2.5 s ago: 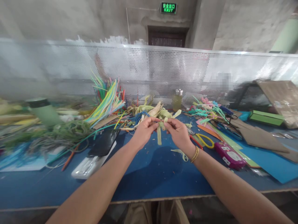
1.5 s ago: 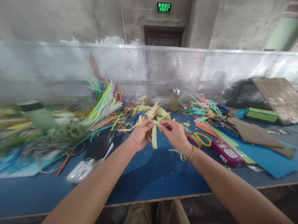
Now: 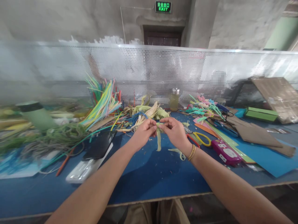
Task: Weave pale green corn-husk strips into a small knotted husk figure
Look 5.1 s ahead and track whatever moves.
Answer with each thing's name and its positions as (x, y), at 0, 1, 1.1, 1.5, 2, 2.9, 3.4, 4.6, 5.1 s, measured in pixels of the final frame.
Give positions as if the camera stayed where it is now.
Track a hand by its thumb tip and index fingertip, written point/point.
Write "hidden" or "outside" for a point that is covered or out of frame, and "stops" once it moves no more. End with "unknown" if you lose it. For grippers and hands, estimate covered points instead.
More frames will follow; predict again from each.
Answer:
knotted pale green corn-husk strips: (158, 130) (158, 130) (158, 130) (159, 129) (157, 129) (157, 132) (156, 136) (151, 136) (153, 137)
left hand: (159, 127)/(157, 127) (159, 127)/(156, 129) (159, 127)/(156, 129) (158, 127)/(156, 129) (154, 123)/(153, 126) (155, 125)/(155, 129) (155, 127)/(155, 130) (153, 133)/(152, 133) (155, 137)/(156, 138)
right hand: (159, 126)/(160, 124) (161, 128)/(160, 130) (161, 128)/(161, 130) (164, 128)/(163, 131) (162, 127)/(162, 130) (156, 130)/(160, 134) (153, 132)/(158, 135) (152, 131)/(152, 133) (152, 130)/(153, 133)

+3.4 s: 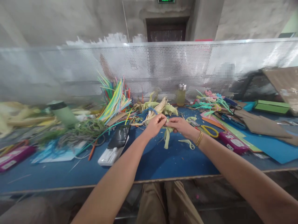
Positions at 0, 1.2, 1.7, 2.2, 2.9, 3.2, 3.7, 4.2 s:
knotted pale green corn-husk strips: (168, 128) (163, 128) (164, 129) (166, 129) (164, 130) (161, 129) (162, 130) (165, 129)
left hand: (167, 120)/(166, 123) (165, 126)/(163, 126) (166, 129)/(167, 130) (168, 125)/(170, 128) (167, 126)/(167, 129) (165, 124)/(163, 126) (164, 124)/(162, 126) (163, 130)/(163, 118)
right hand: (165, 124)/(169, 127) (163, 123)/(163, 125) (164, 123)/(165, 125) (165, 120)/(166, 123) (167, 118)/(165, 125) (165, 127)/(166, 129) (166, 126)/(167, 128) (163, 128)/(163, 129)

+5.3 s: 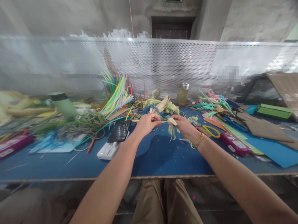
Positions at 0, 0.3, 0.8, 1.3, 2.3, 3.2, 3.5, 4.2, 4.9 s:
knotted pale green corn-husk strips: (171, 124) (169, 122) (169, 121) (171, 122) (172, 123) (166, 122) (165, 121) (164, 124) (162, 127)
left hand: (162, 123)/(161, 123) (164, 120)/(162, 119) (164, 122)/(163, 124) (165, 122)/(164, 124) (163, 122)/(162, 125) (160, 118)/(161, 122) (158, 115)/(161, 118) (162, 122)/(163, 125) (165, 127)/(159, 129)

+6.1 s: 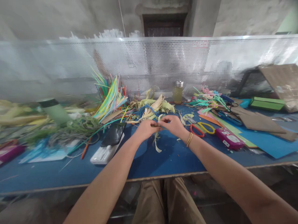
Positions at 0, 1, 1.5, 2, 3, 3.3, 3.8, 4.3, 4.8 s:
left hand: (162, 128)/(157, 131) (161, 127)/(159, 129) (159, 123)/(158, 122) (159, 124)/(153, 121) (160, 122)/(160, 124) (161, 124)/(157, 125) (162, 124)/(157, 126) (163, 126)/(158, 128) (166, 129)/(160, 132)
right hand: (158, 122)/(161, 125) (162, 117)/(165, 120) (158, 125)/(159, 123) (159, 125)/(162, 125) (161, 118)/(161, 120) (161, 119)/(163, 121) (162, 118)/(166, 121) (163, 115)/(165, 116) (160, 120)/(161, 122)

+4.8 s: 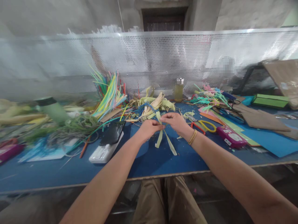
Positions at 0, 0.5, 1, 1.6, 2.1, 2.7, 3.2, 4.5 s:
knotted pale green corn-husk strips: (161, 127) (163, 126) (158, 121) (158, 121) (155, 122) (157, 122) (163, 124) (164, 127)
left hand: (166, 128)/(160, 131) (167, 127)/(162, 130) (161, 119)/(155, 122) (158, 117)/(156, 119) (159, 119)/(155, 122) (158, 119)/(153, 121) (164, 124)/(159, 126) (168, 128)/(166, 132)
right hand: (160, 119)/(161, 121) (163, 117)/(165, 120) (165, 112)/(165, 111) (162, 121)/(163, 124) (160, 122)/(161, 127) (159, 123)/(161, 128) (160, 117)/(169, 122) (161, 116)/(163, 120)

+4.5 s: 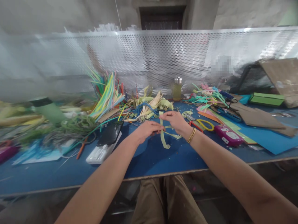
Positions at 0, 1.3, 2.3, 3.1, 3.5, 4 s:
knotted pale green corn-husk strips: (162, 126) (159, 125) (158, 122) (158, 122) (159, 121) (159, 119)
left hand: (166, 127)/(164, 131) (162, 124)/(160, 126) (158, 120)/(154, 122) stops

